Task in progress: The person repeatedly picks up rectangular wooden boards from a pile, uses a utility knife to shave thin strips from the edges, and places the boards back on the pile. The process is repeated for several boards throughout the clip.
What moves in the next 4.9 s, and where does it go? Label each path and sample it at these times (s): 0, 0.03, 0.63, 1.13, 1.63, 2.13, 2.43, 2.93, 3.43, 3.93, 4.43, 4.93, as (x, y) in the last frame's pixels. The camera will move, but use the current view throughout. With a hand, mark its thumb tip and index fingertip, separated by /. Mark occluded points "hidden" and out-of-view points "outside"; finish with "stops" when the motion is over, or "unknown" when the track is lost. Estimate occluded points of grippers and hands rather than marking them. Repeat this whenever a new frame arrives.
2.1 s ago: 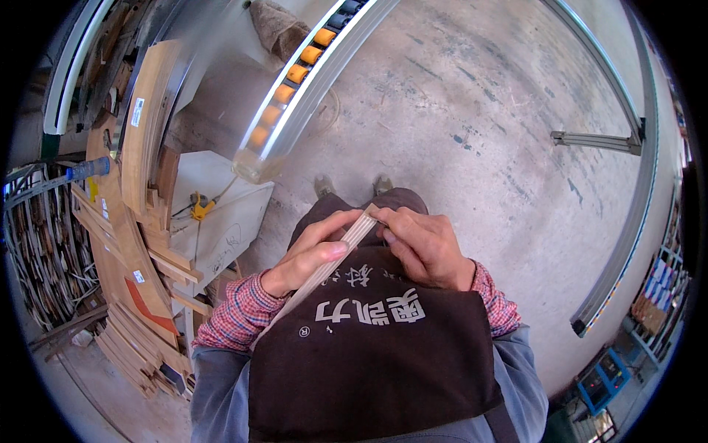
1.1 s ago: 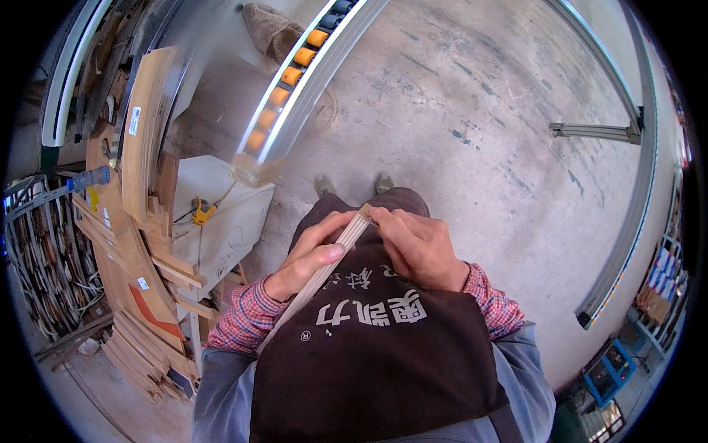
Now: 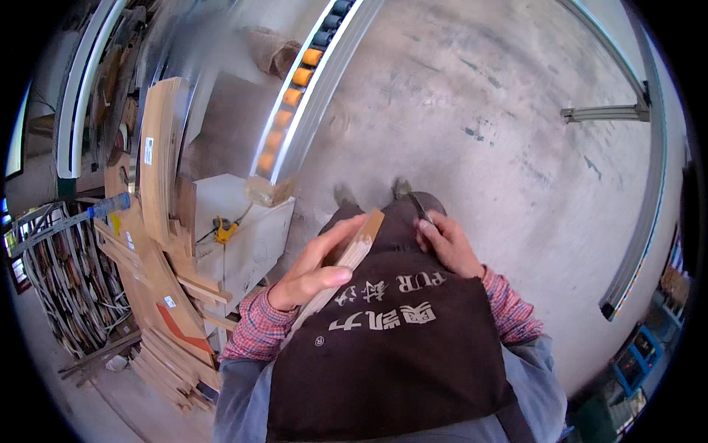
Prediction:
narrow wooden board: (337, 269) (338, 271) (376, 239) (383, 241) (383, 236) (388, 243) (370, 227) (368, 234) (377, 236) (381, 233) (372, 234) (372, 237)
utility knife: (420, 212) (423, 214) (416, 267) (412, 268) (411, 259) (439, 225) (409, 244) (402, 270) (412, 248) (455, 193) (400, 265) (404, 250)
left hand: (349, 272)/(365, 213) (348, 273)/(366, 214) (380, 273)/(381, 203) (387, 280)/(390, 204) (386, 276)/(388, 201) (388, 290)/(389, 199) (375, 267)/(366, 189) (372, 281)/(364, 194) (378, 278)/(378, 201) (380, 277)/(384, 198) (373, 275)/(374, 203) (372, 283)/(376, 206)
right hand: (430, 215)/(421, 221) (429, 221)/(423, 228) (424, 266)/(419, 248) (414, 274)/(421, 254) (408, 271)/(422, 253) (436, 210)/(436, 220) (412, 254)/(421, 243) (402, 286)/(419, 263) (408, 260)/(428, 241) (445, 184)/(451, 187) (400, 278)/(416, 256) (408, 246)/(425, 236)

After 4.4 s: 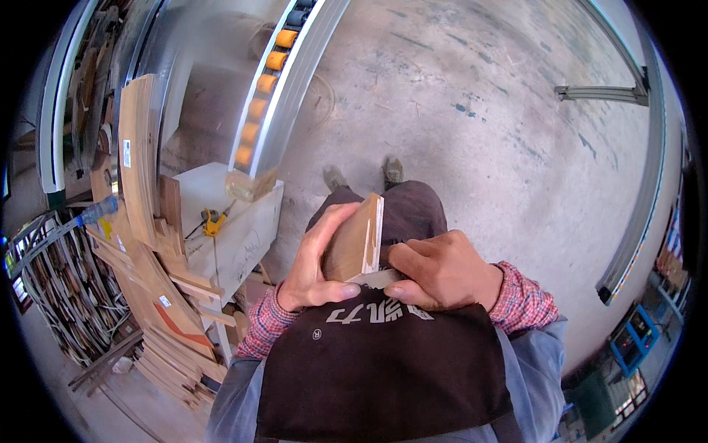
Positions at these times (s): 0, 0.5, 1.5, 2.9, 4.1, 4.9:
narrow wooden board: (354, 244) (354, 247) (356, 247) (350, 263) (364, 256) (369, 270)
utility knife: (385, 278) (390, 258) (390, 278) (393, 209) (410, 217) (421, 235)
left hand: (355, 291)/(356, 207) (355, 300)/(357, 211) (356, 299)/(362, 204) (360, 314)/(357, 218) (351, 309)/(377, 207) (356, 322)/(383, 225)
right hand: (385, 292)/(402, 266) (393, 256)/(412, 241) (389, 288)/(413, 261) (391, 226)/(414, 215) (414, 230)/(430, 210) (426, 245)/(442, 229)

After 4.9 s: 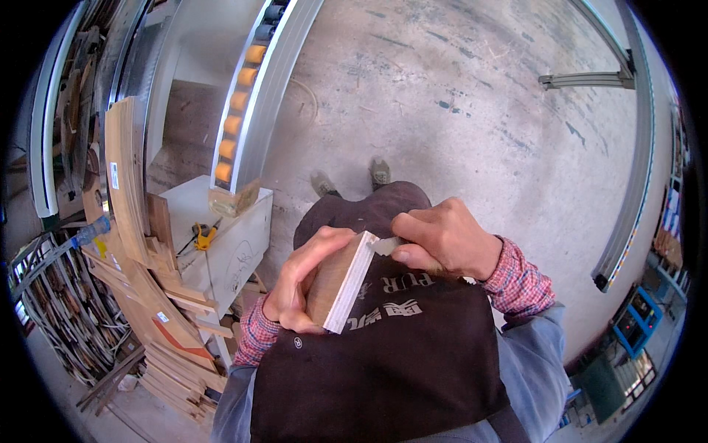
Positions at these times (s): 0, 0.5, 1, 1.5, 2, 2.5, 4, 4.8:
narrow wooden board: (337, 284) (340, 292) (343, 306) (332, 292) (329, 279) (310, 258) (300, 269) (301, 266)
utility knife: (388, 246) (391, 253) (385, 226) (403, 228) (364, 211) (360, 267) (372, 293) (367, 299)
left hand: (327, 335)/(350, 238) (331, 340)/(353, 247) (333, 344)/(354, 257) (339, 337)/(339, 244) (348, 317)/(327, 235) (343, 286)/(281, 222) (334, 290)/(257, 240) (327, 286)/(256, 241)
right hand: (393, 257)/(411, 238) (397, 265)/(413, 246) (394, 236)/(412, 225) (378, 255)/(382, 247) (340, 231)/(342, 236) (337, 286)/(339, 255) (373, 315)/(392, 293) (374, 317)/(391, 301)

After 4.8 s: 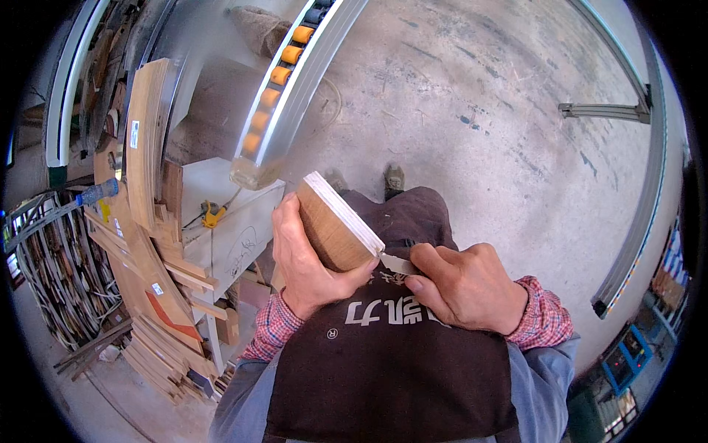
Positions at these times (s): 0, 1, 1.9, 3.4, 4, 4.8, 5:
narrow wooden board: (334, 227) (347, 234) (347, 234) (343, 266) (76, 280) (111, 173) (100, 175)
utility knife: (402, 266) (420, 241) (408, 269) (374, 301) (363, 215) (267, 228) (267, 216)
left hand: (354, 255)/(294, 191) (379, 270)/(317, 196) (378, 270)/(318, 192) (344, 322)/(293, 235) (57, 290)/(63, 220) (95, 104)/(86, 109) (78, 165)/(67, 159)
right hand: (407, 285)/(425, 270) (428, 259)/(442, 247) (419, 266)/(434, 249) (374, 309)/(387, 285) (351, 206)/(361, 209) (254, 222)/(271, 233) (255, 212)/(273, 224)

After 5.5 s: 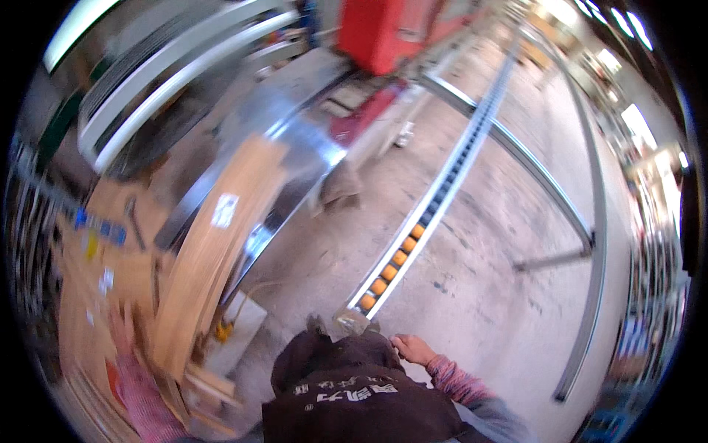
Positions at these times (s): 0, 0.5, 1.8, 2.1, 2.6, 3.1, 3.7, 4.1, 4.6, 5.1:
utility knife: (393, 341) (382, 345) (382, 340) (372, 368) (372, 365) (408, 373) (485, 332) (498, 337) (499, 338) (497, 343)
wide wooden board: hidden hidden hidden (111, 344) (110, 355) outside (429, 381) (450, 360) (449, 357) (444, 359)
left hand: (134, 302)/(129, 299) (137, 335)/(116, 325) (174, 391)/(160, 380) (159, 386)/(151, 380) (109, 381)/(106, 382) unknown
right hand: (397, 339)/(398, 346) (380, 344)/(382, 352) (385, 336)/(385, 346) (370, 366)/(372, 373) (367, 362)/(372, 370) (395, 377)/(398, 379) (477, 333)/(468, 335) (494, 333)/(488, 339) (496, 334)/(488, 339) (494, 339)/(487, 344)

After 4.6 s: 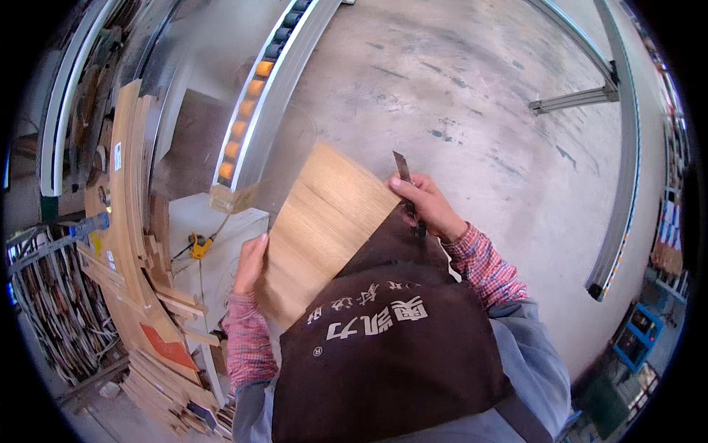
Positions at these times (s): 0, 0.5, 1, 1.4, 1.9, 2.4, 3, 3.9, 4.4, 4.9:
utility knife: (408, 190) (396, 200) (382, 195) (380, 185) (399, 176) (413, 189) (379, 199) (382, 190) (379, 225) (354, 244)
wide wooden board: (321, 230) (332, 232) (310, 265) (320, 269) (334, 230) (342, 225) (314, 257) (315, 246) (317, 238) (317, 238)
left hand: (266, 235)/(276, 247) (291, 229)/(302, 242) (297, 258)/(312, 270) (306, 274)/(334, 280) (297, 208)/(302, 223) (314, 196)/(321, 210) (302, 217)/(324, 231) (288, 242)/(291, 222) (284, 217)/(290, 224) (290, 190)/(311, 199)
right hand: (391, 181)/(385, 193) (379, 194)/(375, 203) (361, 202)/(353, 198) (363, 189)/(358, 189) (384, 178)/(386, 192) (403, 183)/(398, 190) (365, 199)/(360, 209) (356, 199)/(363, 201) (351, 243)/(364, 228) (338, 272)/(344, 248)

